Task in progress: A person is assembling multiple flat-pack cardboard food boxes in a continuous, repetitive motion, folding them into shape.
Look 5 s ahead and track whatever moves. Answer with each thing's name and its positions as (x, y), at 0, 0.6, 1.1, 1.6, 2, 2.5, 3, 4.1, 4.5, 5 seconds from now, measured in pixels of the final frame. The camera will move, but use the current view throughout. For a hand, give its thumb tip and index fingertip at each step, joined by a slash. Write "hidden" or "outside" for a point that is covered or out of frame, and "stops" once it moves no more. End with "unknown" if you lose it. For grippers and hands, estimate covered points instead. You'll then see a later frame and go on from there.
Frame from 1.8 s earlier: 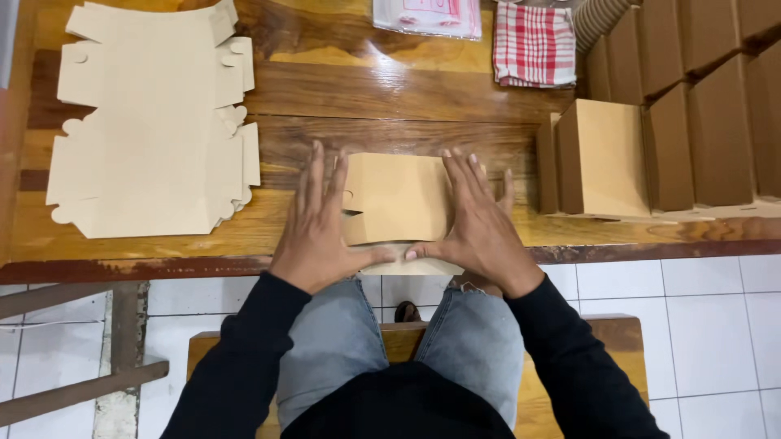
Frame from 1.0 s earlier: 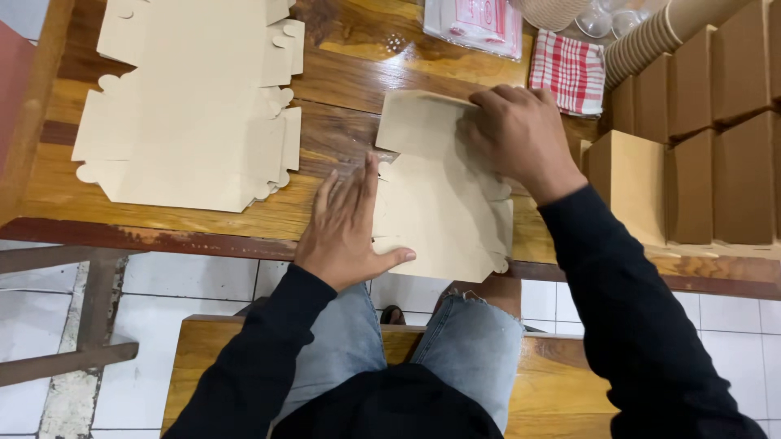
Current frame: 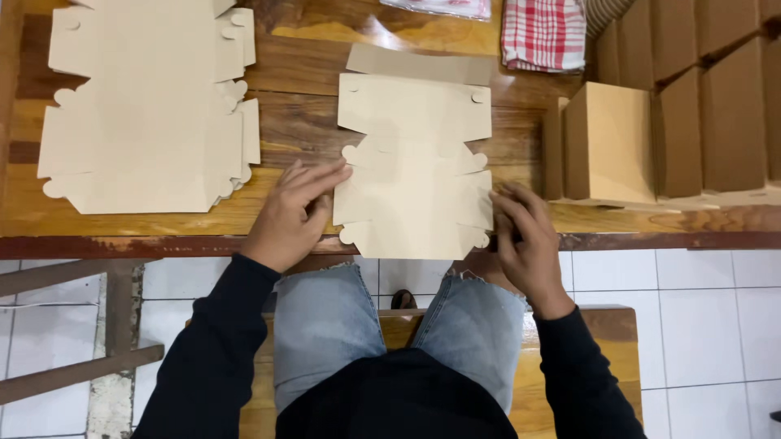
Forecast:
flat-pack cardboard food box blank: (415, 155) (419, 158) (419, 136) (411, 134) (411, 134) (409, 136) (410, 134) (419, 128) (417, 131) (419, 123)
left hand: (324, 200)/(353, 175) (338, 210)/(360, 198) (365, 180)/(339, 129) (374, 194)/(403, 167) (407, 184)/(400, 144) (405, 183)/(400, 146) (402, 185)/(401, 150) (396, 184)/(360, 115) (383, 195)/(348, 106) (375, 179)/(334, 93)
right hand: (502, 214)/(490, 195) (500, 230)/(485, 212) (471, 169)/(509, 128) (456, 171)/(445, 162) (419, 185)/(455, 159) (417, 189)/(457, 155) (450, 187)/(466, 159) (453, 185)/(476, 155) (469, 172)/(501, 131) (483, 168)/(529, 130)

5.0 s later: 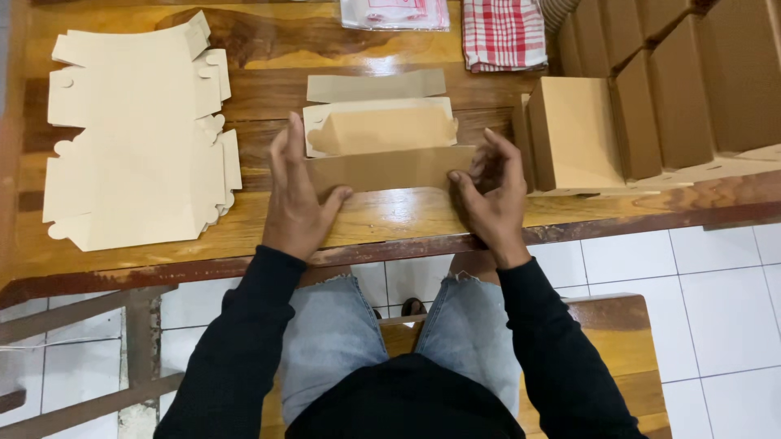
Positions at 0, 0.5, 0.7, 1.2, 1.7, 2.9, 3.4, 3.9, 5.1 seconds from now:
flat-pack cardboard food box blank: (383, 135) (377, 141) (373, 147) (369, 150) (367, 142) (367, 137) (369, 137) (371, 139) (371, 149)
left hand: (349, 192)/(295, 117) (353, 212)/(344, 175) (346, 235)/(354, 215) (359, 253)/(355, 233) (355, 222)/(353, 213) (357, 202)/(365, 196) (367, 210)/(369, 190) (361, 217)/(359, 187) (363, 260)/(340, 231)
right hand: (453, 171)/(490, 130) (469, 194)/(462, 150) (456, 194)/(445, 170) (406, 249)/(404, 224) (416, 215)/(409, 208) (393, 207)/(396, 197) (381, 214)/(380, 188) (396, 211)/(391, 186) (409, 244)/(419, 219)

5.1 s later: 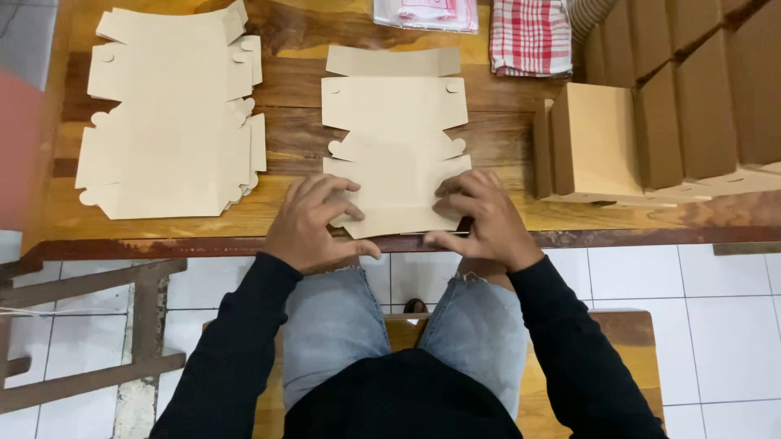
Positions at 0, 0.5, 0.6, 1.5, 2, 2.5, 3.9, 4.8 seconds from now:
flat-pack cardboard food box blank: (395, 143) (391, 146) (394, 156) (395, 165) (409, 163) (411, 161) (403, 164) (400, 165)
left hand: (379, 251)/(359, 221) (369, 235)/(364, 195) (379, 247)/(369, 202) (313, 187)/(318, 163) (315, 158)/(316, 140) (319, 160)/(337, 56) (338, 159)/(324, 145) (338, 163)/(318, 125)
right hand: (425, 238)/(437, 214) (413, 222)/(417, 200) (396, 201)/(400, 182) (416, 217)/(406, 175) (419, 199)/(414, 169) (425, 195)/(420, 167) (353, 141)/(338, 132) (382, 143)/(374, 116)

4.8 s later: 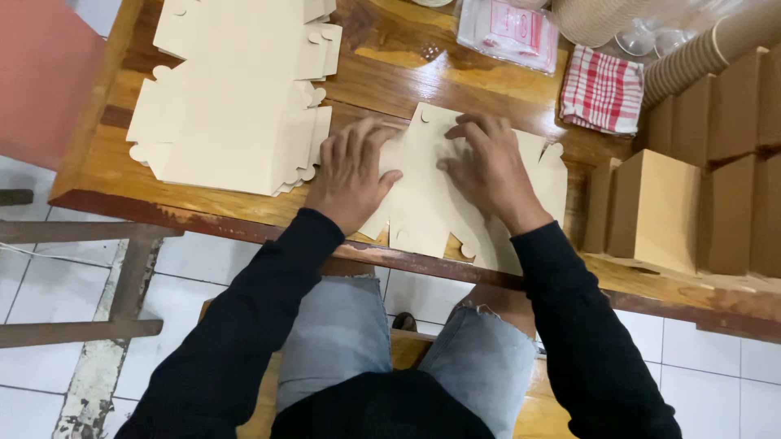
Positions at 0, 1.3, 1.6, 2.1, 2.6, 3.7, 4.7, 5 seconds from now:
left hand: (399, 172)/(390, 131) (409, 188)/(435, 134) (403, 187)/(429, 121) (404, 187)/(420, 123) (408, 187)/(430, 140) (461, 186)/(478, 149) (460, 187)/(474, 147) (463, 195)/(482, 144)
right hand: (447, 163)/(447, 135) (450, 168)/(447, 163) (451, 169)/(431, 149) (454, 169)/(464, 149) (483, 183)/(515, 122) (483, 189)/(490, 156) (487, 183)/(500, 156) (489, 188)/(500, 156)

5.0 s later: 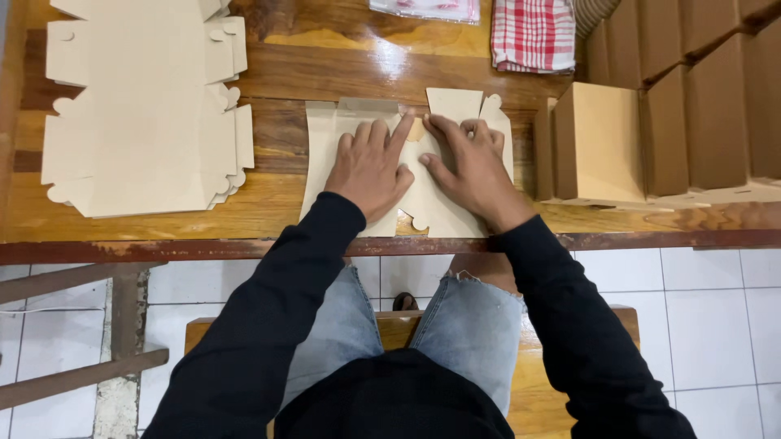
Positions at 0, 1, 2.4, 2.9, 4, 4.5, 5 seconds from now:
left hand: (402, 170)/(411, 115) (396, 181)/(421, 162) (427, 171)/(435, 125) (425, 172)/(432, 124) (406, 175)/(435, 141) (405, 177)/(434, 144) (433, 167)/(445, 142)
right hand: (426, 158)/(431, 123) (440, 184)/(441, 108) (440, 184)/(444, 148) (444, 189)/(464, 150) (486, 148)/(481, 73) (496, 145)/(496, 134) (478, 169)/(488, 139)

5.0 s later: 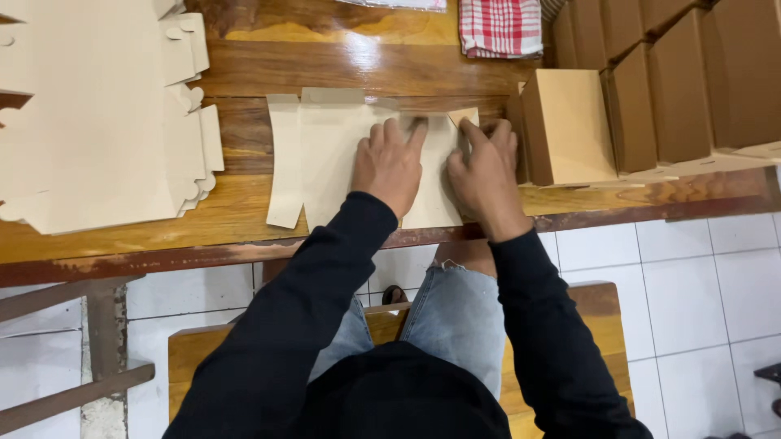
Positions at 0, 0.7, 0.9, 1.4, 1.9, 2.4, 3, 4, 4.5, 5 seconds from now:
flat-pack cardboard food box blank: (376, 162) (376, 163) (377, 162) (377, 160) (383, 161) (376, 161) (375, 162) (384, 181) (391, 175) (384, 159)
left hand: (410, 157)/(420, 130) (444, 151)/(450, 115) (447, 152)/(448, 116) (448, 151)/(448, 115) (376, 209)/(373, 175) (293, 243)/(298, 216) (299, 254)/(298, 187) (424, 334)/(418, 283) (364, 236)/(344, 180) (301, 138)/(287, 101)
right hand: (455, 156)/(463, 125) (450, 158)/(460, 114) (449, 157)/(463, 110) (448, 157)/(473, 111) (447, 157)/(474, 112) (447, 158)/(474, 113) (452, 156)/(483, 97) (370, 175)/(391, 132) (357, 202)/(364, 163) (397, 213)/(362, 177)

